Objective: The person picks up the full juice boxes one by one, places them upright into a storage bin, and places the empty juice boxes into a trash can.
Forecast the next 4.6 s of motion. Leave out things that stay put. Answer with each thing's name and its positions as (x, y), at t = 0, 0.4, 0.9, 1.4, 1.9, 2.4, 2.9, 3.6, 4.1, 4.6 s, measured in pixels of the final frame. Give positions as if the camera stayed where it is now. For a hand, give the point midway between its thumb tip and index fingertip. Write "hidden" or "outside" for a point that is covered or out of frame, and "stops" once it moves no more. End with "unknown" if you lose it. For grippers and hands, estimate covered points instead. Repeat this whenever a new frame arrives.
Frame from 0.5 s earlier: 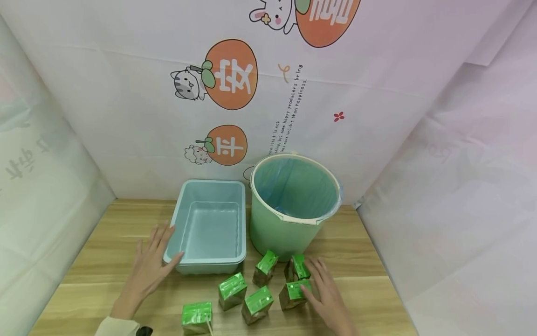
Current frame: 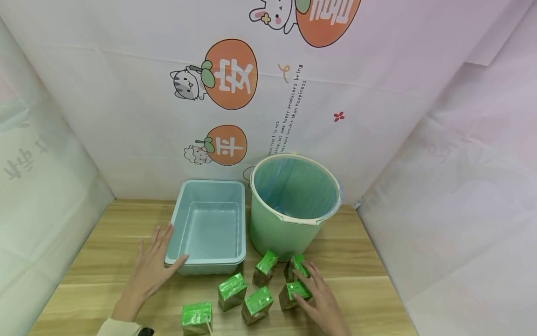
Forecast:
green-topped juice box: (294, 295) (294, 295) (295, 296) (302, 287) (302, 279) (295, 270) (257, 250) (213, 230) (201, 235) (191, 243)
right hand: (297, 282) (293, 293) (300, 294) (306, 284) (301, 276) (292, 265) (257, 248) (210, 226) (197, 232) (189, 240)

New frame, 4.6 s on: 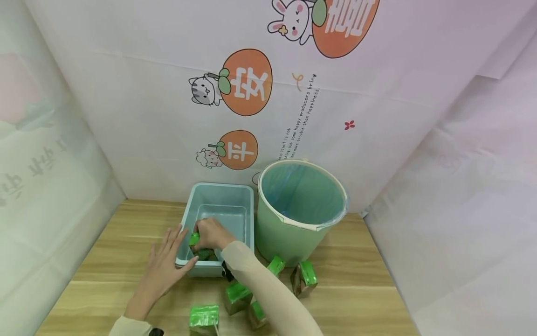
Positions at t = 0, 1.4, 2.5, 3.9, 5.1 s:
right hand: (198, 241) (200, 245) (250, 258) (268, 310) (268, 311)

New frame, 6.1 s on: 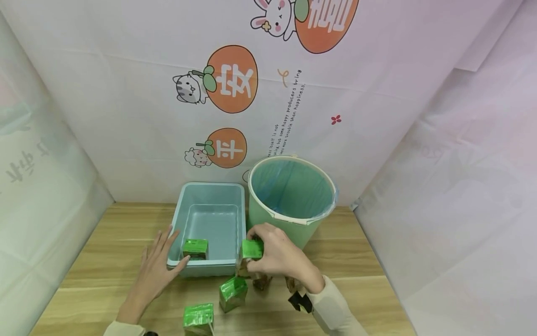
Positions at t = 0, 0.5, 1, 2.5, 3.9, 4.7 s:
green-topped juice box: (251, 257) (229, 234) (222, 233) (220, 246) stops
right hand: (255, 253) (232, 228) (222, 226) (221, 248) (227, 246) (256, 255)

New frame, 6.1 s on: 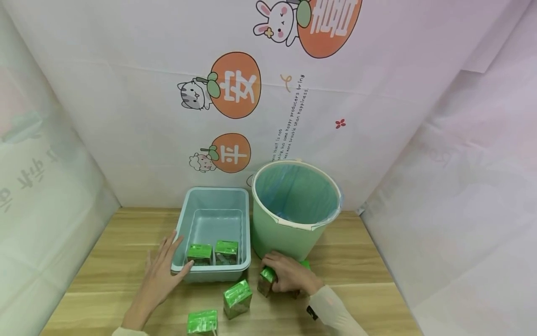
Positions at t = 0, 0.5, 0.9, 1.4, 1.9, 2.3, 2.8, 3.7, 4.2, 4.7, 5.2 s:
green-topped juice box: (268, 279) (269, 281) (271, 278) (265, 267) (243, 247) (228, 232) (207, 222) (196, 231) (197, 234) (196, 236) (200, 237)
right hand: (273, 278) (274, 279) (278, 273) (273, 262) (249, 242) (229, 226) (207, 215) (197, 231) (203, 240) (201, 240) (206, 231)

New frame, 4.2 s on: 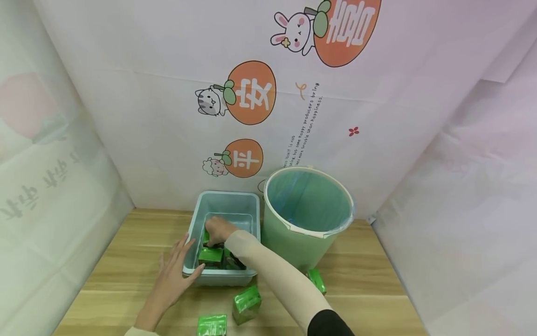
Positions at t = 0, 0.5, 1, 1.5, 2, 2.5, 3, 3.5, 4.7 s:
green-topped juice box: (316, 281) (316, 281) (316, 281) (316, 281) (316, 281) (316, 281) (328, 289) (324, 287) (321, 286)
right hand: (214, 243) (213, 243) (218, 235) (237, 240) (268, 256) (298, 274) (309, 280) (318, 278) (317, 280)

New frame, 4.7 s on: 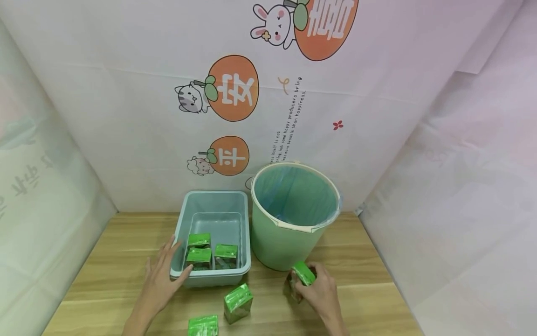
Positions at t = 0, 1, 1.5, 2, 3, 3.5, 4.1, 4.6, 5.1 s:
green-topped juice box: (300, 281) (269, 260) (243, 245) (228, 232) (223, 230) (224, 234) stops
right hand: (307, 275) (276, 256) (250, 238) (232, 227) (226, 227) (227, 234) (230, 237) (229, 237) (225, 235)

